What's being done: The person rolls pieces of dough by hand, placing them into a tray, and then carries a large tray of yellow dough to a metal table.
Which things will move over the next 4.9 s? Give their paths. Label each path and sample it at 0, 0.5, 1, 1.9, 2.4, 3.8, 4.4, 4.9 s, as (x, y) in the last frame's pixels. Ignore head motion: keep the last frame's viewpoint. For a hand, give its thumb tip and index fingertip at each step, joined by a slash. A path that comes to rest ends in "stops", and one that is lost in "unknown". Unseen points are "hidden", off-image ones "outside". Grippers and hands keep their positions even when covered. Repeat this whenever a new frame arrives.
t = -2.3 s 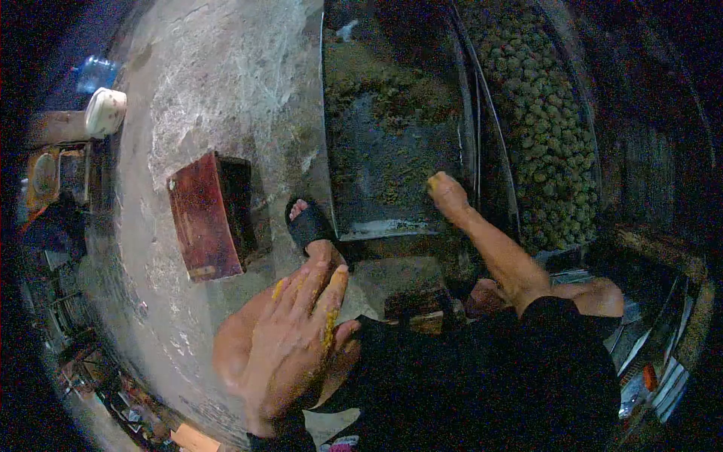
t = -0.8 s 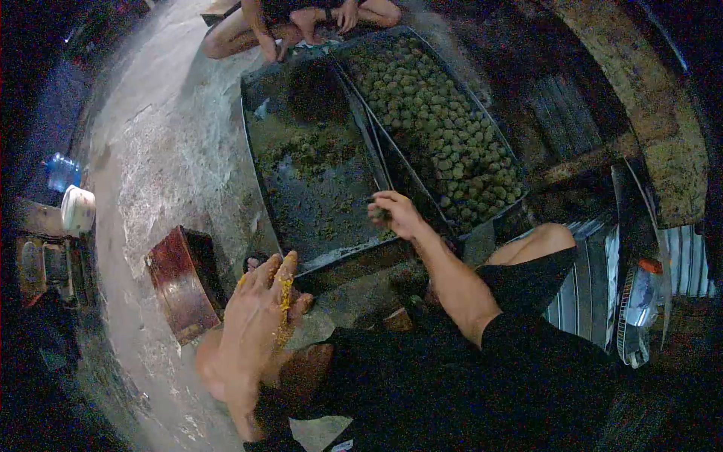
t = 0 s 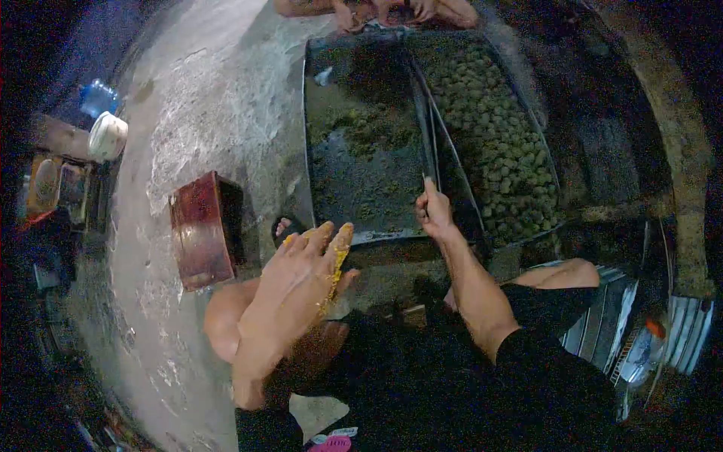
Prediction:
yellow-green dough ball: (424, 209) (421, 207) (497, 172) hidden hidden hidden hidden hidden
left hand: (349, 273)/(347, 225) (354, 267)/(351, 222) (361, 263)/(366, 218) (333, 247)/(323, 205) (302, 251)/(293, 206) (307, 248)/(302, 214) (313, 251)/(303, 212) (309, 246)/(299, 205)
right hand: (426, 183)/(421, 200) (424, 181)/(416, 192) (506, 156)/(498, 164) (363, 160)/(362, 146) (365, 166)/(368, 160) (323, 213)/(323, 203) (334, 166)/(328, 150) (333, 212)/(329, 207)

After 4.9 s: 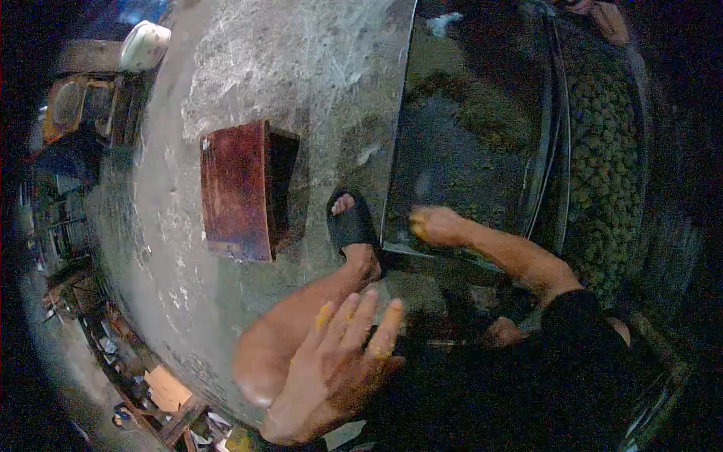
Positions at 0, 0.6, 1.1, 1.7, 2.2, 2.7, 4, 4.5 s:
left hand: (398, 364)/(401, 309) (412, 370)/(414, 316) (418, 370)/(421, 317) (422, 371)/(423, 316) (420, 374)/(423, 322) (418, 371)/(423, 321) (433, 375)/(444, 325) (430, 392)/(452, 359)
right hand: (409, 210)/(406, 200) (400, 246)/(394, 241) (447, 181)/(440, 169) (484, 244)/(476, 235) (450, 246)/(452, 242) (485, 257)/(477, 251) (496, 231)/(495, 223) (491, 234)/(501, 227)

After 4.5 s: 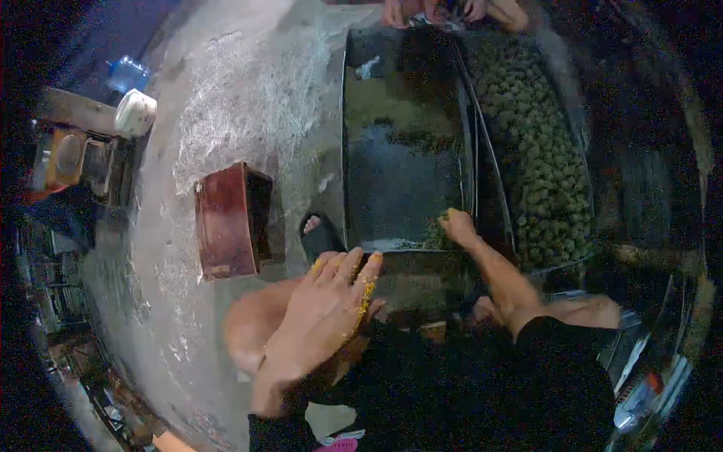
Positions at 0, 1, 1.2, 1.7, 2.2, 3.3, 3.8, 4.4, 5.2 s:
yellow-green dough ball: (445, 217) (448, 222) (454, 226) (471, 240) (473, 235) hidden hidden hidden hidden
left hand: (375, 301)/(377, 254) (332, 316)/(325, 274) (324, 318)/(320, 279) (328, 288)/(332, 240) (334, 237)/(330, 208) (353, 243)/(352, 214) (312, 245)/(317, 216) (307, 237)/(307, 211) (330, 252)/(321, 217)
right hand: (440, 219)/(448, 212) (446, 220)/(452, 225) (450, 212)/(459, 232) (481, 216)/(469, 235) (487, 212)/(471, 223) (573, 205)/(571, 206) (454, 233)/(450, 224) (448, 220)/(450, 216) (444, 225)/(460, 227)

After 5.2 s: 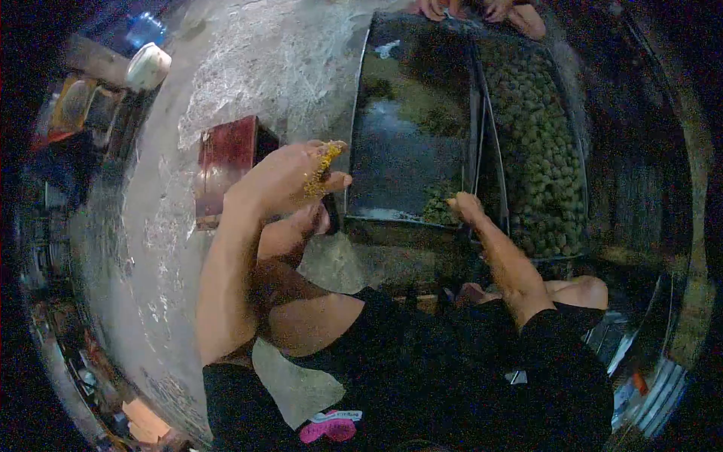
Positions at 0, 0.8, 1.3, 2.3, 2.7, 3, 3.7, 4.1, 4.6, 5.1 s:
yellow-green dough ball: hidden hidden hidden hidden hidden (446, 187) (454, 192) (455, 205) (464, 206) (457, 205)
left hand: (345, 181)/(339, 151) (330, 196)/(320, 170) (331, 195)/(334, 161) (326, 183)/(340, 154) (321, 180)/(336, 159) (321, 178)/(332, 152) (347, 170)/(350, 143) (357, 187)/(346, 161) (343, 194)/(334, 171) (355, 198)/(345, 176)
right hand: (444, 201)/(459, 205) (468, 181)/(465, 195) (473, 182)/(461, 195) (526, 171)/(528, 166) (439, 214)/(436, 208) (453, 192)/(451, 188) (449, 178)/(450, 184) (448, 191)/(452, 200) (463, 184)/(460, 197) (462, 177)/(459, 192)

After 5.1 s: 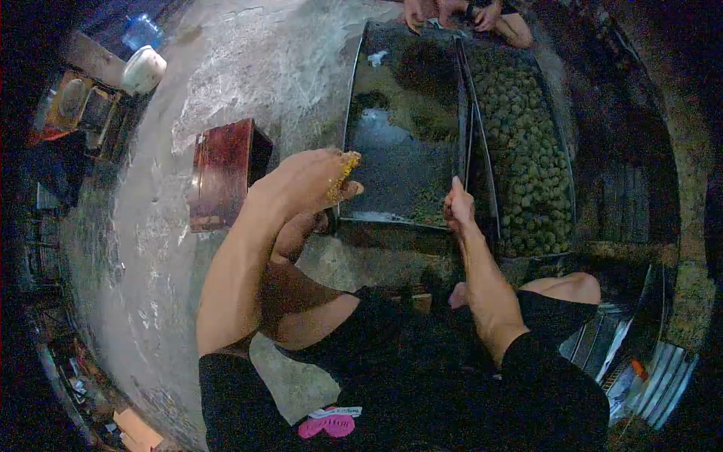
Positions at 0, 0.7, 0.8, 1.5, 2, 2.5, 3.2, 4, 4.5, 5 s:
yellow-green dough ball: (448, 205) (444, 203) (448, 200) (515, 210) hidden hidden hidden hidden hidden hidden
yellow-green dough ball: hidden hidden hidden hidden hidden hidden hidden (448, 194) (425, 193) (433, 184)
left hand: (356, 191)/(346, 171) (359, 195)/(343, 175) (352, 196)/(351, 166) (371, 190)/(371, 163) (370, 184)/(367, 156) (333, 175)/(344, 161) (323, 169)/(334, 156) (343, 175)/(341, 158) (336, 172)/(333, 153) (336, 173)/(334, 150)
right hand: (453, 178)/(450, 193) (446, 182)/(445, 201) (457, 179)/(447, 193) (525, 197)/(515, 203) (555, 193)/(546, 196) (433, 206)/(434, 199) (441, 195)/(438, 190) (444, 186)/(448, 191) (423, 198)/(426, 194) (428, 171)/(429, 180)

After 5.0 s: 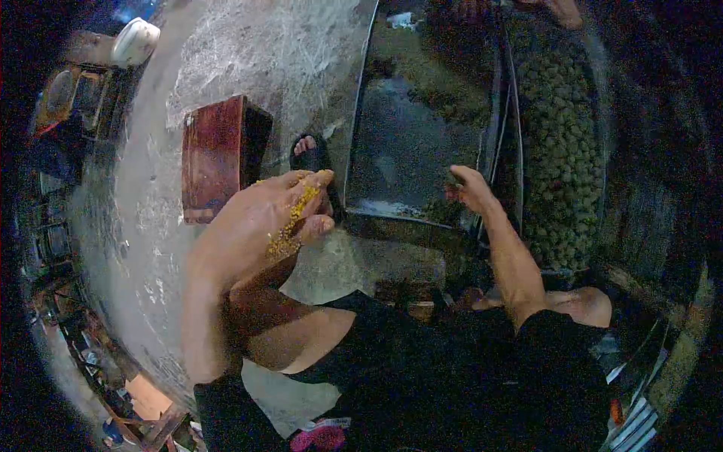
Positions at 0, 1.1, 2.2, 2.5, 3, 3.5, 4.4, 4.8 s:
yellow-green dough ball: (454, 183) (467, 214) hidden hidden hidden hidden hidden hidden
yellow-green dough ball: hidden hidden hidden hidden (455, 187) (454, 205) (470, 203) (472, 200)
left hand: (327, 223)/(326, 180) (358, 256)/(359, 204) (360, 231)/(364, 190) (357, 222)/(365, 177) (323, 216)/(337, 180) (328, 218)/(334, 187) (361, 259)/(368, 209) (358, 254)/(364, 203)
right hand: (450, 167)/(450, 176) (478, 195)/(466, 200) (597, 178)/(593, 177) (464, 196)/(467, 184) (458, 191)/(459, 188) (450, 192)/(453, 202) (465, 196)/(474, 201) (467, 198)/(476, 198)

